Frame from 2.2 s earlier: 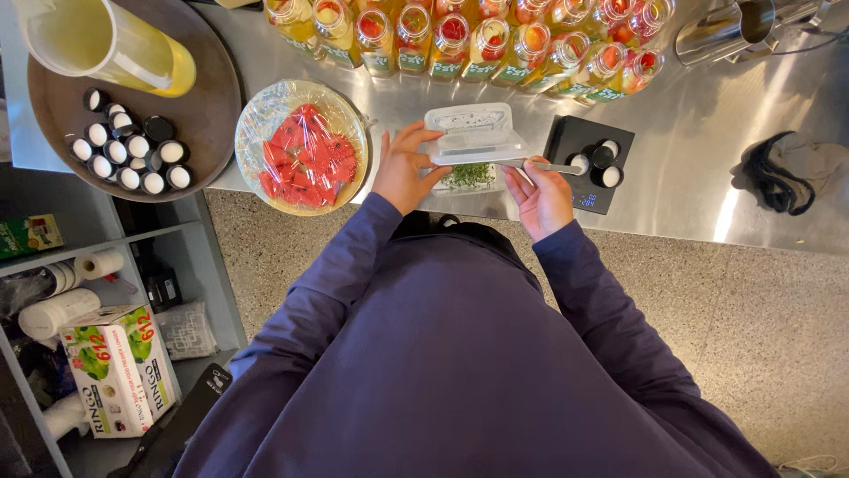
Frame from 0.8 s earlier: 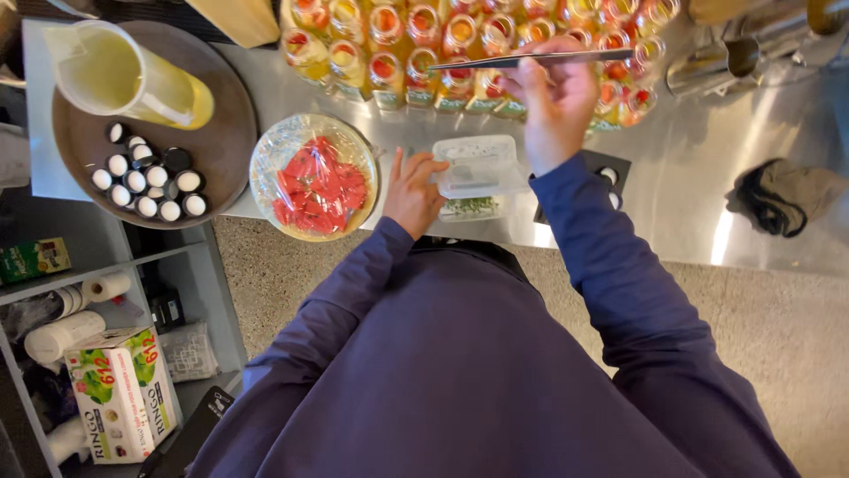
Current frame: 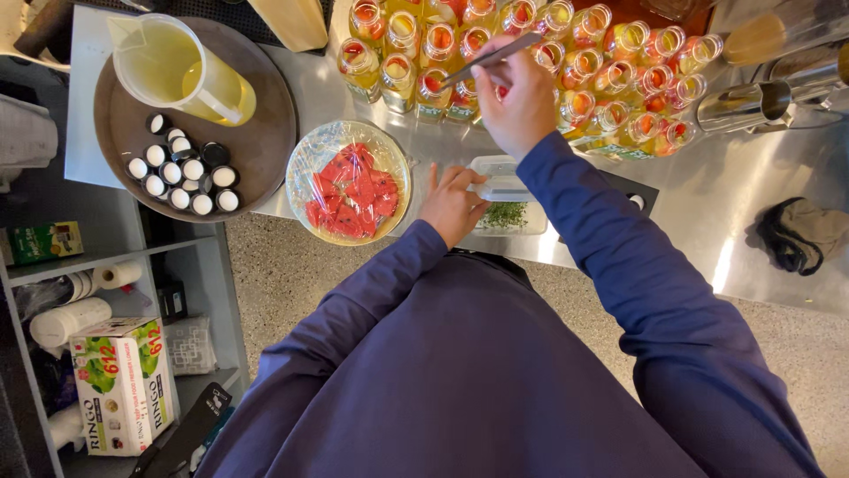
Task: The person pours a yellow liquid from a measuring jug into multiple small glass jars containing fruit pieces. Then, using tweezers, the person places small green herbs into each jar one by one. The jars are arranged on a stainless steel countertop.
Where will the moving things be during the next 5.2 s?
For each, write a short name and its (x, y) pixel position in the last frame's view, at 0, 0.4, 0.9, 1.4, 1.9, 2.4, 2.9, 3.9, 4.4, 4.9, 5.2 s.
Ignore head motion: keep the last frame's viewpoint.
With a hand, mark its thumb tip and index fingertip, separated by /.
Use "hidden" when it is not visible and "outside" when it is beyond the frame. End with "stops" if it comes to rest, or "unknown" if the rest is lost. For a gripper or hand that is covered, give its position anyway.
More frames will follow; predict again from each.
long metal tweezers: (491, 58) (652, 115) (611, 254) (569, 229) (553, 214) (558, 215) (581, 225) (553, 247) (611, 238) (652, 198) (619, 135)
left hand: (484, 207)/(482, 202) (491, 209)/(488, 204) (497, 218)/(489, 206) (486, 226)/(503, 188) (486, 225)/(503, 189) (486, 224)/(501, 187) (497, 218)/(496, 193) (487, 217)/(491, 194) (490, 219)/(494, 189) (491, 232)/(479, 215) (476, 236)/(473, 219)
right hand: (478, 69)/(484, 51) (617, 128)/(633, 113) (598, 255)/(612, 249) (554, 222)/(560, 214) (543, 207)/(547, 199) (547, 210)/(550, 202) (574, 224)/(582, 217) (540, 240)/(543, 233) (602, 239)/(611, 235) (665, 208)/(676, 197) (619, 139)/(635, 131)

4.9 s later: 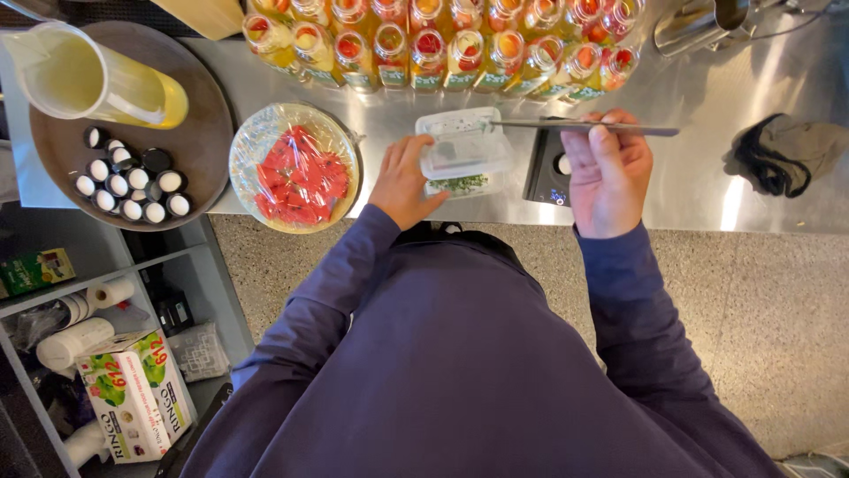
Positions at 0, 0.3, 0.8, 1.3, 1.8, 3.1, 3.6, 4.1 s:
long metal tweezers: (584, 126) (531, 63) (424, 20) (366, 2) outside (728, 396) (731, 449) (682, 379)
left hand: (444, 198)/(430, 182) (429, 204)/(423, 187) (370, 172)/(367, 154) (318, 153)/(313, 139) (311, 149)/(308, 134) (635, 372)/(643, 366) (703, 441)/(714, 436) (657, 324)/(672, 311)
right hand: (598, 134)/(607, 121) (532, 67)/(547, 55) (419, 24)/(429, 10) (356, 9)/outside (290, 12)/outside (734, 403)/(719, 379) (740, 460)/(727, 432) (683, 391)/(678, 372)

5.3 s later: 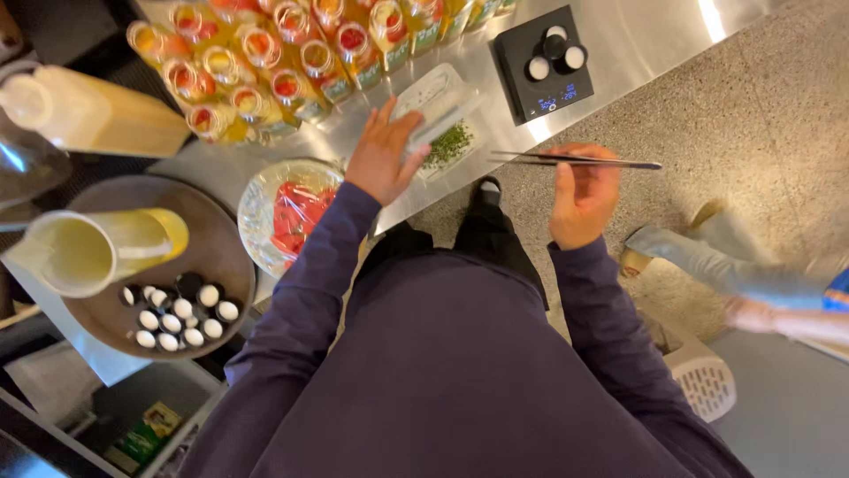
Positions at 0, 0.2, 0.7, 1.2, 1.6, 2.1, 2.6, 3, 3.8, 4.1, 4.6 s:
long metal tweezers: (577, 161) (529, 159) (488, 135) (475, 127) (478, 122) (480, 117) (517, 126) (531, 126) (531, 135) (533, 127) (530, 119)
left hand: (429, 155)/(420, 121) (419, 143)/(417, 120) (413, 139)/(411, 120) (418, 140)/(416, 118) (416, 135)/(413, 116) (415, 138)/(416, 117) (414, 138)/(412, 116) (414, 138)/(413, 116) (415, 140)/(414, 118) (424, 157)/(422, 122) (464, 161)/(462, 139)
right hand: (558, 170)/(572, 159) (522, 164)/(527, 154) (474, 139)/(475, 125) (461, 129)/(460, 118) (467, 126)/(467, 114) (467, 121)/(468, 112) (534, 126)/(537, 117) (540, 127)/(539, 120) (541, 133)/(537, 130) (551, 127)/(546, 122) (552, 119)/(547, 114)

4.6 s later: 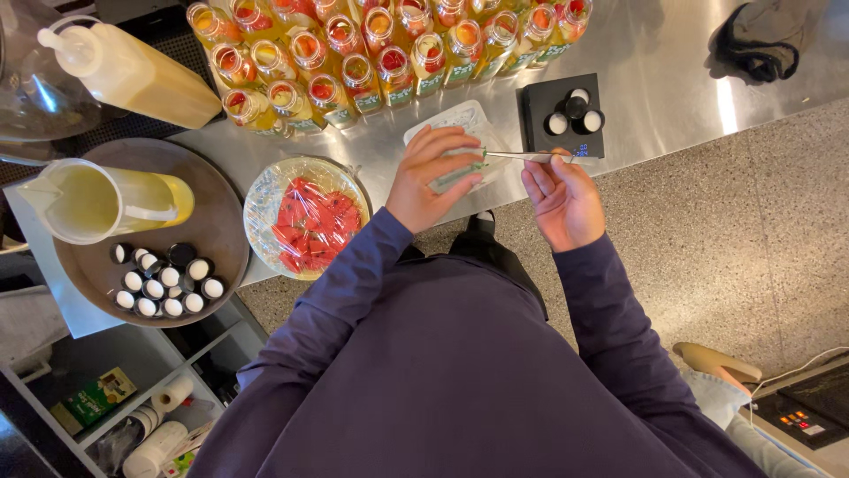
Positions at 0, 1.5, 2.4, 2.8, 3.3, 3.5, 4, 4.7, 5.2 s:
long metal tweezers: (541, 157) (486, 92) (272, 78) (412, 51) (638, 194) (567, 182) (506, 162) (548, 178) (491, 158)
left hand: (476, 184)/(478, 163) (456, 199)/(455, 190) (455, 199)/(454, 190) (456, 196)/(453, 189) (450, 199)/(438, 177) stops
right hand: (561, 160)/(557, 154) (500, 96)/(504, 80) (277, 89)/(272, 69) (416, 66)/(427, 43) (622, 192)/(637, 184) (556, 185)/(562, 174) (494, 163)/(497, 153) (534, 183)/(541, 173) (483, 158)/(481, 148)

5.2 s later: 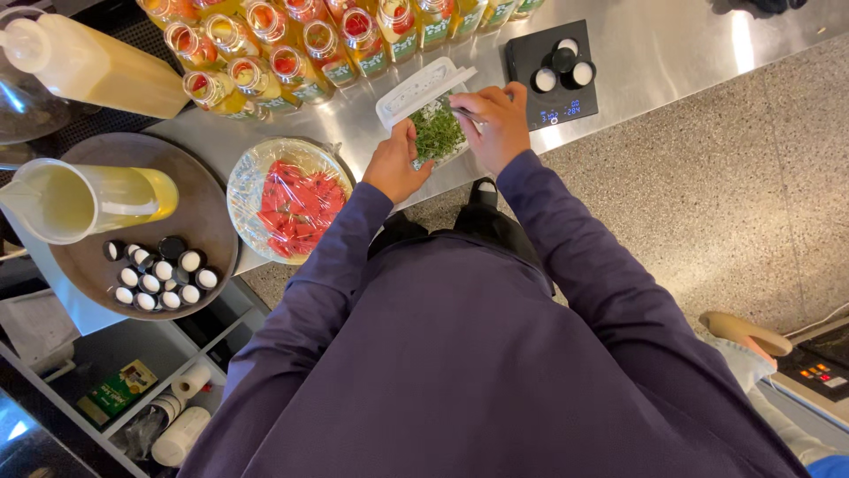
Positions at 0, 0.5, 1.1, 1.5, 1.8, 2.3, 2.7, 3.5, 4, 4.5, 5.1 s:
long metal tweezers: (466, 113) (466, 100) (505, 134) (502, 133) (508, 133) (529, 131) (503, 131) (542, 147) (690, 40) outside outside
clear lidded plastic herb container: (428, 117) (430, 114) (431, 111) (435, 112) (448, 127) stops
left hand: (432, 164)/(411, 136) (431, 164)/(413, 137) (439, 155)/(429, 147) (434, 152)/(428, 147) (430, 154)/(425, 150) (430, 153)/(426, 146) (432, 155)/(417, 158) (432, 162)/(421, 163) (395, 109)/(387, 105) (333, 178)/(335, 175) (307, 169)/(288, 164)
right hand: (458, 114)/(454, 102) (462, 111)/(462, 104) (513, 139)/(515, 132) (509, 137)/(511, 129) (510, 136)/(515, 128) (523, 136)/(529, 126) (503, 133)/(508, 124) (549, 144)/(550, 141) (709, 52)/(710, 45) outside outside

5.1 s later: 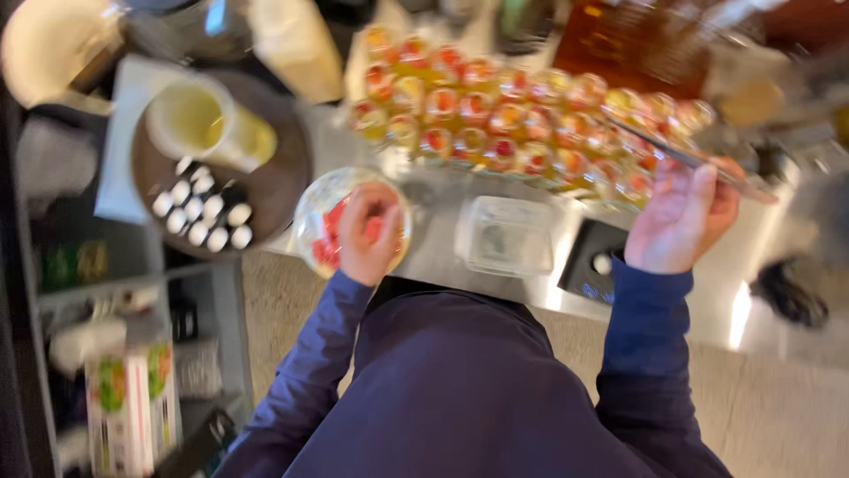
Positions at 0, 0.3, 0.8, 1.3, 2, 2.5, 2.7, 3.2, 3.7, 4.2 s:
long metal tweezers: (687, 158) (786, 230) (833, 251) (810, 203) (783, 167) (812, 166) (812, 163) (832, 160) outside (805, 226)
left hand: (402, 210)/(392, 200) (473, 197)/(474, 187) (599, 224)/(602, 212) (664, 245)/(668, 238) (650, 231)/(652, 222) (650, 231)/(651, 223) (646, 234)/(647, 225) (630, 243)/(634, 234) (617, 241)/(619, 233) (369, 196)/(342, 190)
right hand: (707, 175)/(714, 166) (797, 242)/(803, 237) (848, 262)/outside (820, 211)/(821, 205) (784, 170)/(793, 168) (796, 166)/(806, 165) (795, 164)/(807, 161) (817, 165)/(831, 159) outside outside/(835, 228)

